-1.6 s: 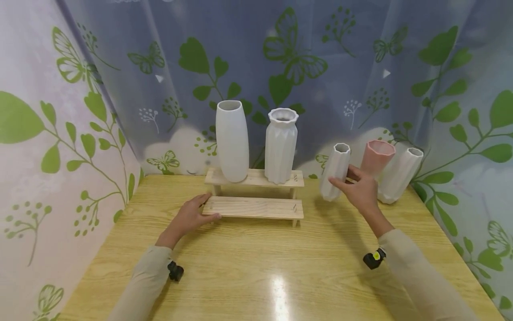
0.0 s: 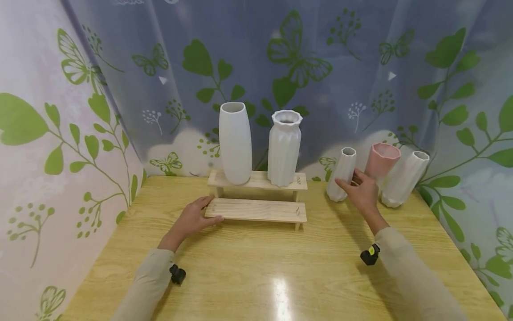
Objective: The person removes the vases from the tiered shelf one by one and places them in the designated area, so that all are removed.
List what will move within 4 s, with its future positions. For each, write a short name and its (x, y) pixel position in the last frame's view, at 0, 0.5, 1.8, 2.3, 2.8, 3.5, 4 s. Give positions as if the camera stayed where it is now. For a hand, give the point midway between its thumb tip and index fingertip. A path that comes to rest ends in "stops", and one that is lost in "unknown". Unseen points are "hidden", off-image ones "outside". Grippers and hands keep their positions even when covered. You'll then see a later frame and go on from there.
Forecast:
right hand: (337, 172) (339, 172) (341, 175) (328, 168) (316, 162) (298, 158) (287, 155)

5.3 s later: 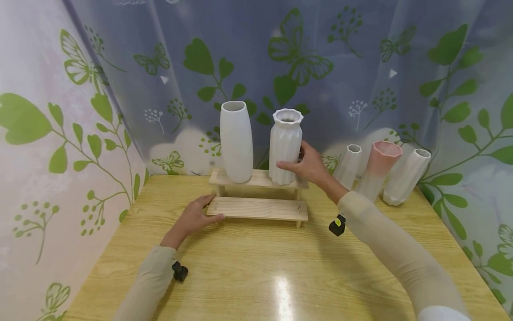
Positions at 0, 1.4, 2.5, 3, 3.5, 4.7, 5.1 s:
white ribbed vase with scalloped rim: (285, 147) (307, 157) (340, 171) (353, 181) (367, 188) (397, 195) (399, 195)
right hand: (283, 153) (302, 163) (331, 177) (343, 186) (357, 194) (383, 198) (386, 198)

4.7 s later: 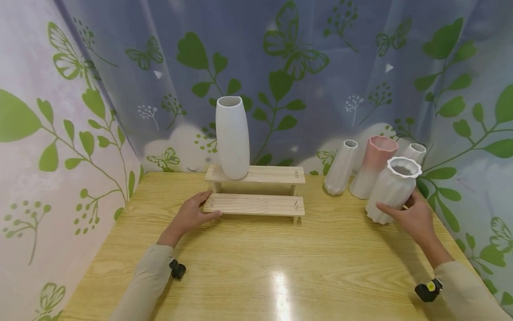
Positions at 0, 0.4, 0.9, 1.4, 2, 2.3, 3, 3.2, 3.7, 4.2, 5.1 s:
right hand: (379, 193) (382, 194) (385, 194) (387, 194) (398, 197) (402, 203) (385, 201) (379, 197) (362, 187) (344, 177) (302, 170)

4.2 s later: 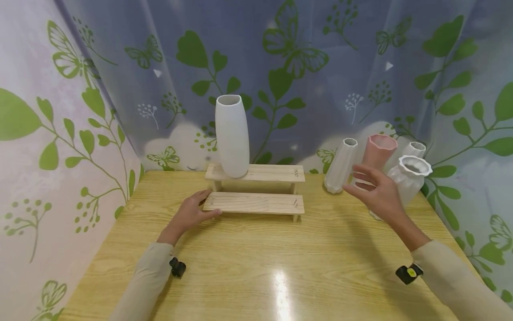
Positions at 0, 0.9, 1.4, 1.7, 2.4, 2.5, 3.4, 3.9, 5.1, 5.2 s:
tall smooth white vase: (232, 136) (232, 136) (232, 136) (232, 136) (232, 136) (232, 136) (232, 136) (232, 138) (262, 141) (268, 142)
right hand: (344, 175) (302, 168) (286, 158) (275, 150) (250, 143) (249, 144) (235, 139) (236, 139) (262, 144) (267, 145)

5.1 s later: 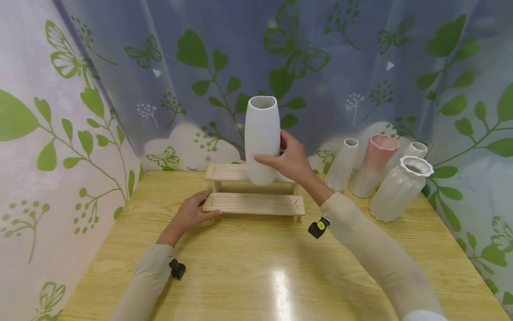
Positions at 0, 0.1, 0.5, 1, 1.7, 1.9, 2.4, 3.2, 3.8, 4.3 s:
tall smooth white vase: (262, 141) (268, 142) (288, 146) (309, 147) (332, 156) (336, 160) (344, 172) (355, 182) (357, 184) (360, 184)
right hand: (262, 145) (267, 146) (286, 149) (306, 151) (326, 159) (330, 163) (338, 172) (349, 180) (351, 182) (353, 182)

